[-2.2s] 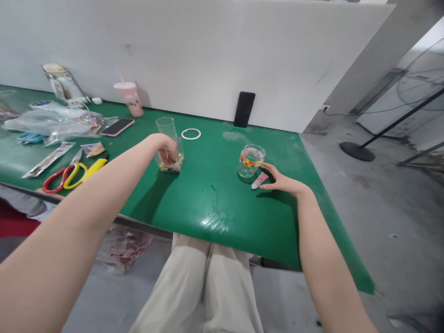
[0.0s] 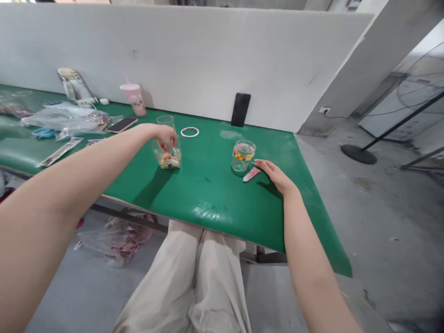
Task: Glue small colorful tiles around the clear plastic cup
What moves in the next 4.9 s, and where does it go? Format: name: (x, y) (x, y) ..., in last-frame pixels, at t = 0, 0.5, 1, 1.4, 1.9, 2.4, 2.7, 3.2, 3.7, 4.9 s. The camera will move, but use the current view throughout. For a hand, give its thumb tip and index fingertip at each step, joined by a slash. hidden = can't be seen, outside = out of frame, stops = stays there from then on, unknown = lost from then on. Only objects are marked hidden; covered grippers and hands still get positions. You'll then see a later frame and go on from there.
pink glue tube: (251, 174) (252, 173) (248, 176) (249, 175) (261, 164) (248, 160) (252, 161) stops
small pale tile: hidden hidden hidden hidden hidden (231, 173) (230, 174) (235, 170) (235, 165) (235, 164)
left hand: (169, 152)/(175, 151) (176, 114)/(174, 121) (199, 162)/(198, 162) (230, 175)/(225, 179) (229, 168)/(229, 172) (233, 172)/(234, 178) (228, 165)/(236, 178) (224, 160)/(241, 171) (220, 155)/(241, 165) (220, 156)/(243, 164)
right hand: (261, 163)/(256, 162) (257, 166)/(257, 162) (247, 182)/(252, 175) (247, 179)/(250, 179) (263, 152)/(259, 163) (260, 147)/(248, 156) (258, 146)/(248, 158) (245, 155)/(245, 161) stops

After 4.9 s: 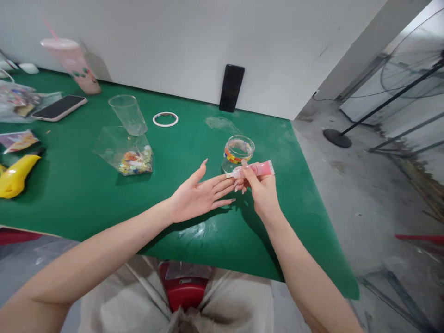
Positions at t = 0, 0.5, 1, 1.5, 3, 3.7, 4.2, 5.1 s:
pink glue tube: (253, 170) (253, 170) (252, 171) (251, 171) (242, 176) (254, 172) (265, 169) (253, 185)
left hand: (207, 164)/(239, 174) (207, 163)/(238, 173) (208, 164)/(238, 174) (221, 180)/(235, 177) (226, 182)/(234, 180) (224, 181)/(232, 179) (223, 181)/(233, 180) (211, 166)/(227, 177)
right hand: (242, 163)/(241, 174) (243, 163)/(241, 173) (243, 163)/(241, 174) (239, 165)/(239, 175) (234, 173)/(234, 178) (245, 166)/(245, 173) (257, 169)/(266, 182) (249, 172)/(258, 156)

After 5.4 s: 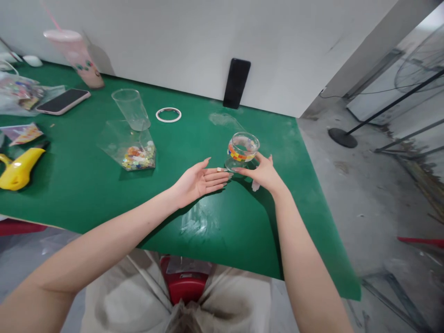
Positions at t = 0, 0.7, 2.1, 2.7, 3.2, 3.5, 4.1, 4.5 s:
clear cup with colorful tiles: (241, 153) (243, 153) (230, 163) stops
left hand: (211, 160)/(225, 170) (206, 155)/(221, 167) (204, 153)/(226, 167) stops
right hand: (235, 168)/(242, 153) (235, 168)/(248, 145) (239, 172)/(239, 149) stops

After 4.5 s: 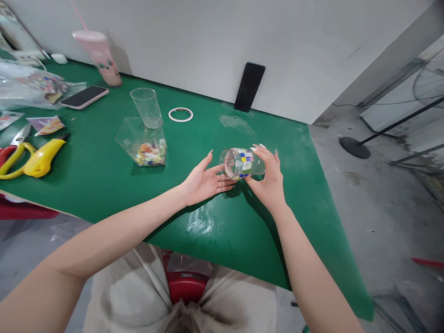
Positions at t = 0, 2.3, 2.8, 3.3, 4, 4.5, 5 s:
clear cup with colorful tiles: (242, 164) (251, 161) stops
right hand: (249, 173)/(252, 153) (261, 176)/(273, 164) (256, 179)/(269, 175) (267, 168)/(264, 172) (274, 165)/(265, 170) (279, 165)/(269, 169) (277, 165)/(269, 169)

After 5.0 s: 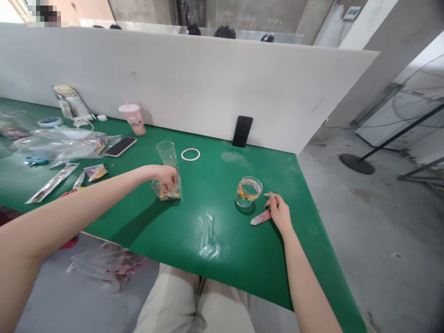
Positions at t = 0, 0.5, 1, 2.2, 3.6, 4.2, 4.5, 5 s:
pink glue tube: (261, 217) (261, 217) (261, 217) (261, 217) (261, 217) (261, 217) (263, 218) (269, 211)
left hand: (171, 192)/(170, 194) (166, 190)/(169, 194) (163, 192)/(167, 196) (167, 193)/(171, 196) (205, 214)/(210, 214) (238, 215)/(241, 216) (241, 212)/(241, 220) (239, 210)/(241, 214)
right hand: (270, 195)/(265, 197) (269, 196)/(265, 197) (270, 196)/(265, 197) (269, 196)/(265, 197) (270, 196)/(266, 197) (264, 210)/(265, 203) (259, 223)/(262, 214) (263, 215)/(259, 213)

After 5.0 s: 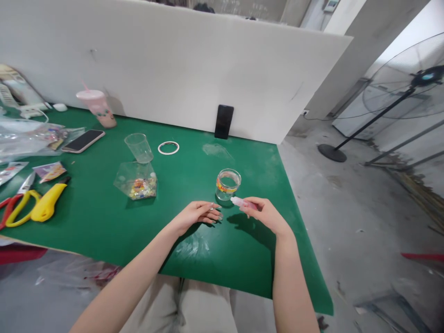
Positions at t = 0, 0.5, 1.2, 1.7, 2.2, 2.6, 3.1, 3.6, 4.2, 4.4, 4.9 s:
small white tile: hidden hidden (217, 208) (219, 215) (219, 220) (220, 218) (219, 219) (219, 220) (218, 221) (218, 219) (219, 212)
left hand: (217, 205)/(220, 209) (221, 213)/(222, 215) (208, 195)/(223, 204) (221, 218)/(227, 212) (223, 224)/(229, 219) (223, 223)/(229, 219) (223, 224)/(229, 220) (222, 224)/(229, 219) (222, 223)/(228, 222) (222, 222)/(228, 221) (213, 200)/(227, 214)
right hand: (240, 209)/(238, 206) (249, 212)/(247, 205) (240, 192)/(233, 196) (241, 192)/(238, 197) (239, 192)/(236, 197) (235, 194)/(230, 199) (237, 193)/(231, 198) (236, 194)/(231, 198) stops

